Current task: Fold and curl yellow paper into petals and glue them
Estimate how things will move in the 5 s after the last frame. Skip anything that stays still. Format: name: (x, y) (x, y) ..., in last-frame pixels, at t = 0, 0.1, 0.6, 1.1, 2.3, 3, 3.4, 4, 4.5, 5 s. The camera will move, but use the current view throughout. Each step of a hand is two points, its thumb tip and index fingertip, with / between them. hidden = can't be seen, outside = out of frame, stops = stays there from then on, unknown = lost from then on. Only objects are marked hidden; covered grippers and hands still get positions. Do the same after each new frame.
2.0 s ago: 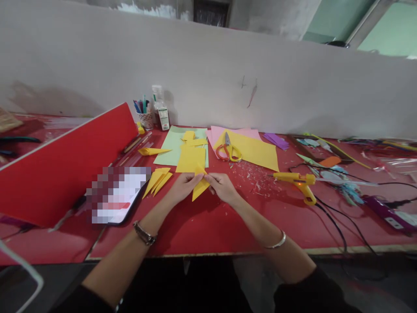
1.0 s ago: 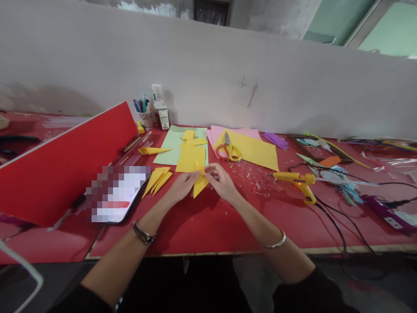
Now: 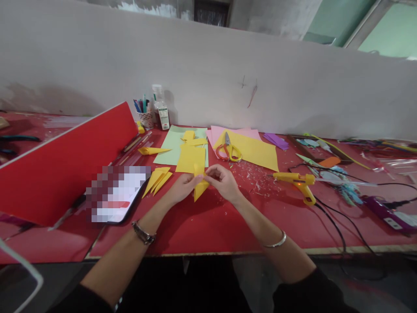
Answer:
small folded yellow paper piece: (200, 183) (200, 182) (200, 179) (200, 179) (201, 179) (198, 178) (200, 173) stops
left hand: (205, 176)/(197, 187) (209, 180)/(198, 187) (207, 178)/(199, 185) (205, 175)/(195, 192) (205, 177)/(196, 187) (196, 168)/(198, 183) (197, 173)/(195, 183) (180, 169)/(175, 160) (189, 168)/(187, 160) (203, 179)/(198, 185)

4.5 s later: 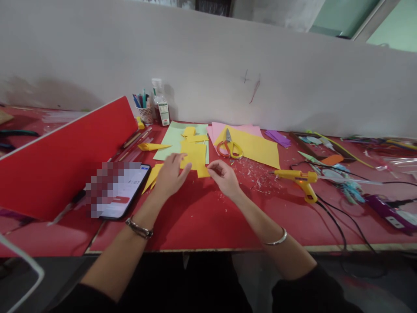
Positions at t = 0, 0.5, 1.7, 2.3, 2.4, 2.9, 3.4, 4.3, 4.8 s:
small folded yellow paper piece: (204, 171) (202, 171) (202, 169) (206, 178) (206, 177) (206, 176) (204, 174) (198, 184) (201, 178)
left hand: (190, 164)/(188, 157) (204, 175)/(198, 181) (199, 169)/(197, 168) (205, 174)/(199, 185) (205, 173)/(199, 185) (205, 173)/(200, 182) (201, 169)/(202, 177) (202, 170)/(196, 182) (202, 168)/(198, 182)
right hand: (209, 170)/(210, 170) (207, 173)/(207, 164) (207, 167)/(204, 176) (206, 166)/(209, 182) (207, 166)/(208, 182) (206, 168)/(209, 185) (203, 172)/(208, 189) (197, 181)/(203, 192) (201, 174)/(209, 186)

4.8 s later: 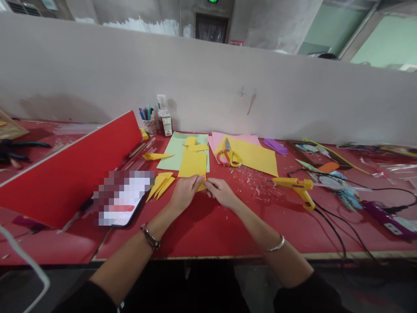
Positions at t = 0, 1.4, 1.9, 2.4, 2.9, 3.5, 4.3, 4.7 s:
small folded yellow paper piece: (202, 186) (217, 167) stops
rectangular yellow paper sheet: (194, 163) (194, 163) (191, 165) (189, 168) (198, 156) (202, 168) (217, 197) (219, 207)
left hand: (203, 177)/(199, 190) (206, 188)/(199, 199) (206, 187)/(200, 199) (205, 188)/(199, 199) (195, 173)/(193, 168) (191, 172)/(197, 171) (214, 212)/(219, 207) (192, 191)/(186, 177)
right hand: (202, 183)/(209, 195) (188, 175)/(190, 170) (183, 178)/(186, 168) (193, 179)/(185, 168) (207, 155)/(204, 145) (220, 166)/(215, 160) (234, 201)/(225, 202) (237, 216)/(231, 218)

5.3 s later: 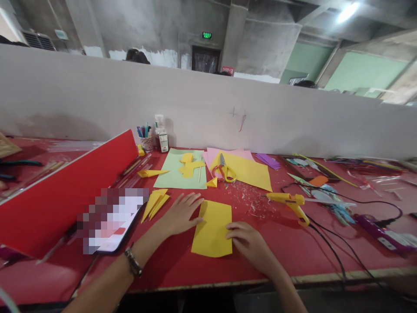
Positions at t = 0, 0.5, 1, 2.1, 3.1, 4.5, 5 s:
left hand: (203, 218)/(202, 200) (206, 240)/(209, 213) (203, 240)/(205, 211) unknown
right hand: (232, 237)/(224, 241) (227, 230)/(224, 237) (209, 221)/(211, 225) (206, 217)/(209, 220) (206, 216)/(210, 219) (215, 269)/(202, 260) (214, 269)/(201, 259)

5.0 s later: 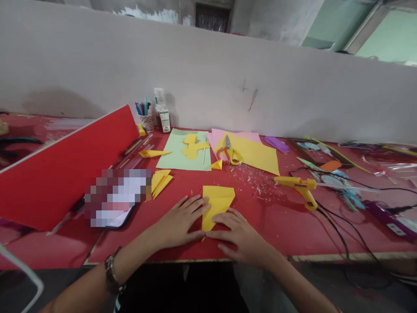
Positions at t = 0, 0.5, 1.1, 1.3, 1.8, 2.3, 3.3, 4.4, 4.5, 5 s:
rectangular yellow paper sheet: (216, 204) (215, 203) (216, 203) (216, 204) (215, 203) (206, 192) (209, 219) (207, 212) stops
right hand: (218, 246)/(205, 237) (221, 240)/(209, 234) (229, 228)/(216, 223) (238, 211)/(226, 205) (236, 206)/(228, 193) (221, 205)/(214, 192) (222, 214)/(210, 210) (214, 227)/(208, 228) (212, 226)/(209, 228) (212, 220)/(214, 224)

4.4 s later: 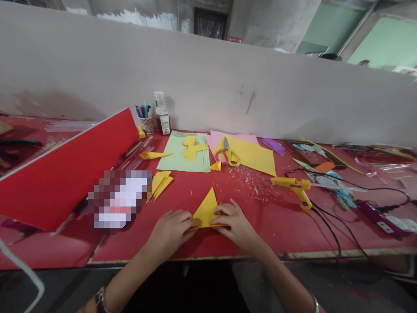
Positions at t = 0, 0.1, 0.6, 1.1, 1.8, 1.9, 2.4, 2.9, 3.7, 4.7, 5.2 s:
rectangular yellow paper sheet: (207, 212) (206, 212) (206, 212) (206, 210) (207, 209) (207, 208) (204, 211) (204, 210) (206, 210) (214, 213) (223, 206)
left hand: (194, 227)/(197, 226) (195, 225)/(193, 228) (197, 222)/(189, 227) (192, 219)/(184, 225) (195, 229)/(206, 225) (193, 228)/(205, 224) (167, 228)/(189, 226) (165, 233)/(188, 227) (157, 234)/(187, 229) (200, 218)/(203, 212) (206, 206)/(206, 206)
right hand: (213, 226)/(208, 227) (211, 225)/(209, 227) (211, 220)/(214, 223) (212, 215)/(211, 218) (212, 215)/(212, 218) (212, 216)/(212, 218) (212, 215)/(212, 215) (197, 246)/(190, 227) (233, 219)/(225, 217) (224, 200)/(214, 208) (220, 191)/(216, 192)

